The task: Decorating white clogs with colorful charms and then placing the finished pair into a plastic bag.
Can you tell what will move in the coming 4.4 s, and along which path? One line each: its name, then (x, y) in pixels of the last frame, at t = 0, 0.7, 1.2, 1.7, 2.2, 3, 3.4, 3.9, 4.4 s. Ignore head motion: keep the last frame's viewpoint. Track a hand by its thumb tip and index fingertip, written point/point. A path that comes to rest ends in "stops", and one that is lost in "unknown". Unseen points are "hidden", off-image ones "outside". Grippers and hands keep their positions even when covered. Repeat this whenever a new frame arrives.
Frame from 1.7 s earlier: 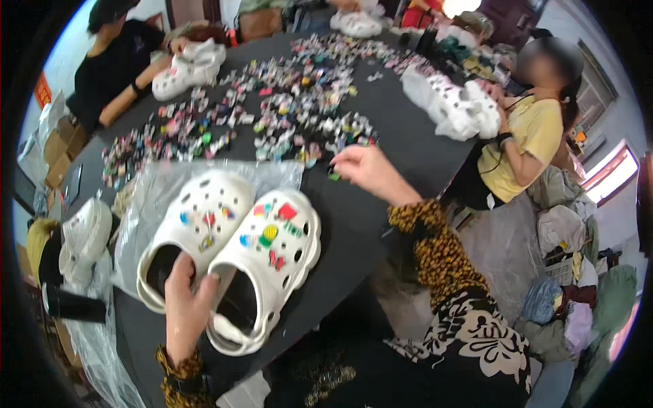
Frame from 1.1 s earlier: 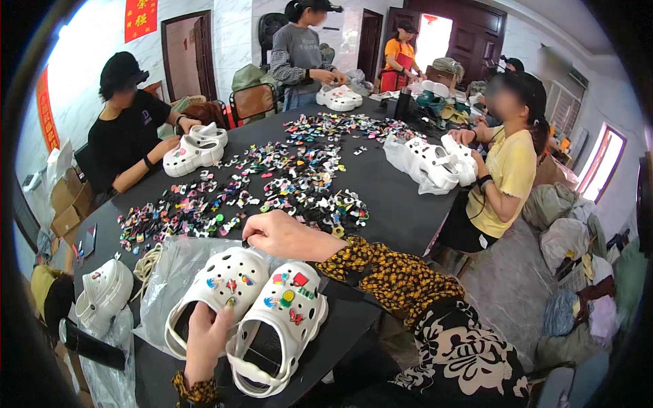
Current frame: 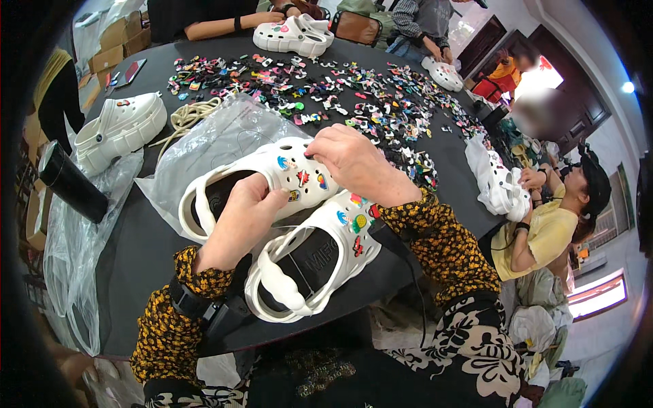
white clog with charms: (267, 182) (268, 178) (270, 182) (271, 178) (273, 182) (276, 180) (277, 180) (282, 181) (277, 179)
left hand: (284, 192)/(287, 193) (283, 195)/(277, 202) (284, 203)/(276, 210) (289, 202)/(273, 212) (274, 191)/(277, 184) (283, 205)/(270, 201) (285, 218)/(264, 207) (296, 239)/(269, 202) (278, 234)/(251, 206)
right hand: (319, 156)/(314, 151) (324, 168)/(316, 162) (333, 179)/(312, 170) (322, 182)/(308, 177) (328, 173)/(321, 167) (391, 222)/(386, 209) (386, 225)/(384, 211) (392, 224)/(393, 217) (385, 226)/(387, 231)

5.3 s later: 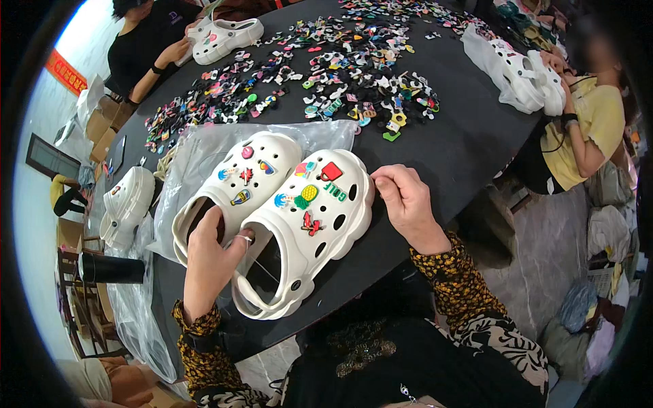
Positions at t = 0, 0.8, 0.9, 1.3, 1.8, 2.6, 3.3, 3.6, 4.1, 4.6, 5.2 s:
white clog with charms: (235, 192) (240, 185) (239, 182) (215, 175) (193, 183) (207, 183) (208, 182) (206, 183) (219, 167) (320, 38) (438, 75)
white clog with charms: (303, 226) (299, 231) (297, 232) (272, 219) (241, 212) (252, 214) (252, 216) (253, 214) (271, 198) (391, 81) (493, 109)
round pink charm: (247, 152) (248, 152) (245, 148) (203, 139) (178, 156) (195, 156) (197, 156) (200, 156) (218, 136) (338, 9) hidden
clear plastic bag: (202, 158) (202, 158) (202, 158) (202, 158) (202, 158) (334, 150) (334, 162) (333, 159) (350, 149) (458, 44) (473, 46)
left hand: (244, 232)/(228, 221) (256, 221)/(241, 226) (255, 218)/(240, 223) (222, 218)/(221, 210) (202, 207)/(202, 213) (216, 203)/(209, 211) (218, 203)/(208, 214) (216, 203)/(208, 210) (226, 195)/(218, 204) (339, 58)/(326, 67) (478, 78)/(471, 75)
right hand: (377, 180)/(377, 178) (389, 178)/(384, 173) (391, 174)/(385, 170) (390, 175)/(384, 172) (388, 176)/(382, 174) (361, 142)/(354, 123) (349, 143)/(351, 128) (346, 140)/(353, 139) (365, 111)/(366, 104) (504, 58)/(503, 52) (537, 134)/(537, 124)

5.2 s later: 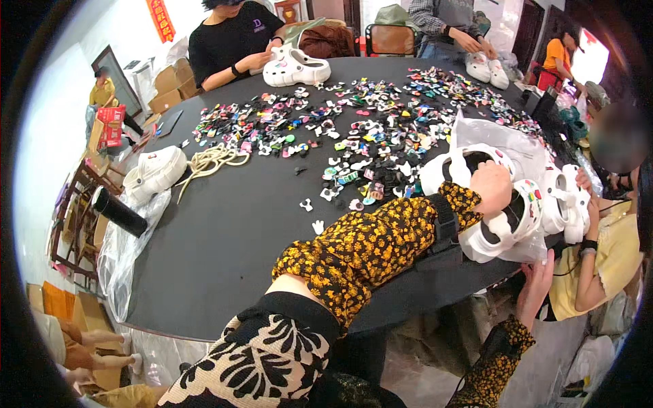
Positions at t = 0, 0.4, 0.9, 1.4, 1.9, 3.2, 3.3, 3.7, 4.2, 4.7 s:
clear plastic bag: (505, 153) (325, 206) stops
left hand: (500, 187)/(495, 182) (501, 197)/(490, 186) (283, 161)/(294, 128) (76, 245)/(103, 172) (60, 228)/(95, 176) (77, 207)/(84, 210) (93, 196)/(102, 196) (76, 195)/(93, 167) (73, 186)/(91, 150) (82, 165)/(95, 154)
right hand: (541, 257)/(547, 247) (535, 265)/(550, 257) (536, 263)/(552, 248) (441, 234)/(443, 208) (453, 228)/(456, 199) (396, 249)/(396, 231) (393, 257)/(393, 241) (398, 269)/(397, 254) (404, 264)/(404, 249) (386, 259)/(391, 247)

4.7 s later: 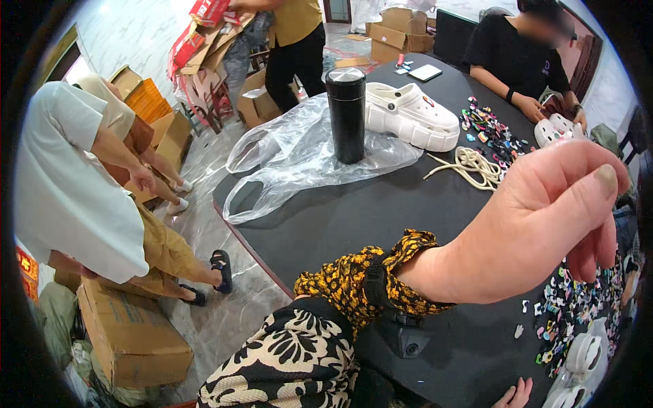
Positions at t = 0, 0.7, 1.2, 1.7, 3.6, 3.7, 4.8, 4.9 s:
left hand: (604, 164)/(610, 181) (600, 168)/(613, 185) (605, 154)/(617, 172) (593, 135)/(612, 151) (587, 307)/(597, 301) (577, 330)/(586, 321) outside outside

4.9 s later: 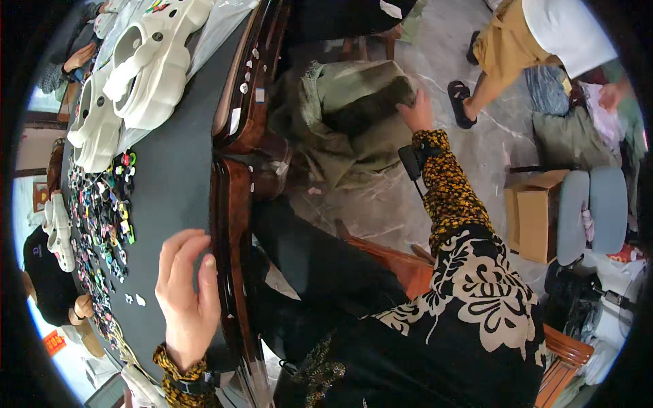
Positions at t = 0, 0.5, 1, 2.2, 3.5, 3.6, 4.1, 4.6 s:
green woven sack: (352, 120) (349, 131) (349, 171) (342, 140) (389, 165) (363, 163) (370, 161) (364, 163)
left hand: (203, 256)/(202, 240) (206, 224)/(204, 215) (205, 221)/(204, 212) (201, 249)/(195, 239) (198, 276)/(185, 274) (198, 273)/(186, 269) (175, 264)/(188, 248) (179, 306)/(183, 300)
right hand: (399, 103)/(416, 91) (400, 111)/(389, 107) (411, 151)/(402, 145) (395, 104)/(395, 96) (395, 177)/(399, 178) (353, 163)/(357, 164) (356, 172)/(359, 172) (369, 179)/(371, 178)

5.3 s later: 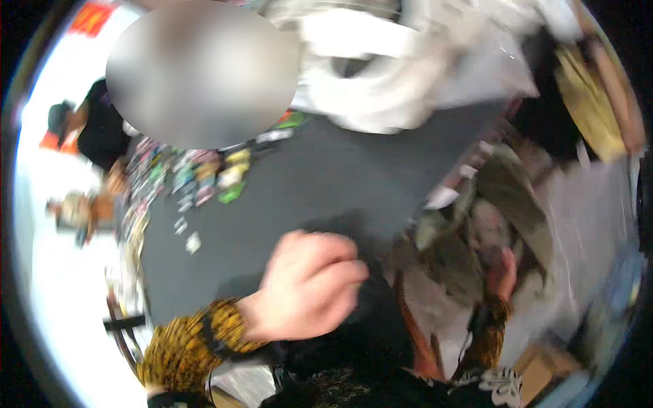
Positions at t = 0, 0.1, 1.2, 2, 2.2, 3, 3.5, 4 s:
green woven sack: (474, 240) (474, 240) (474, 240) (474, 240) (474, 240) (442, 224) (453, 214) (479, 298)
bagged pair of white clogs: (490, 233) (504, 225) (530, 225) (466, 289) (498, 249) (495, 269) (511, 258) (528, 279)
left hand: (344, 284)/(357, 276) (348, 282)/(357, 272) (364, 375)/(364, 356) (474, 312)/(494, 306) (472, 292)/(487, 296) (496, 264)/(491, 272) (527, 279)/(525, 272) (476, 253)/(479, 255)
right hand: (511, 254)/(505, 246) (523, 246)/(516, 237) (543, 259)/(536, 260) (474, 350)/(473, 339) (486, 326)/(487, 315) (465, 308)/(467, 296) (463, 304)/(464, 292) (474, 335)/(477, 332)

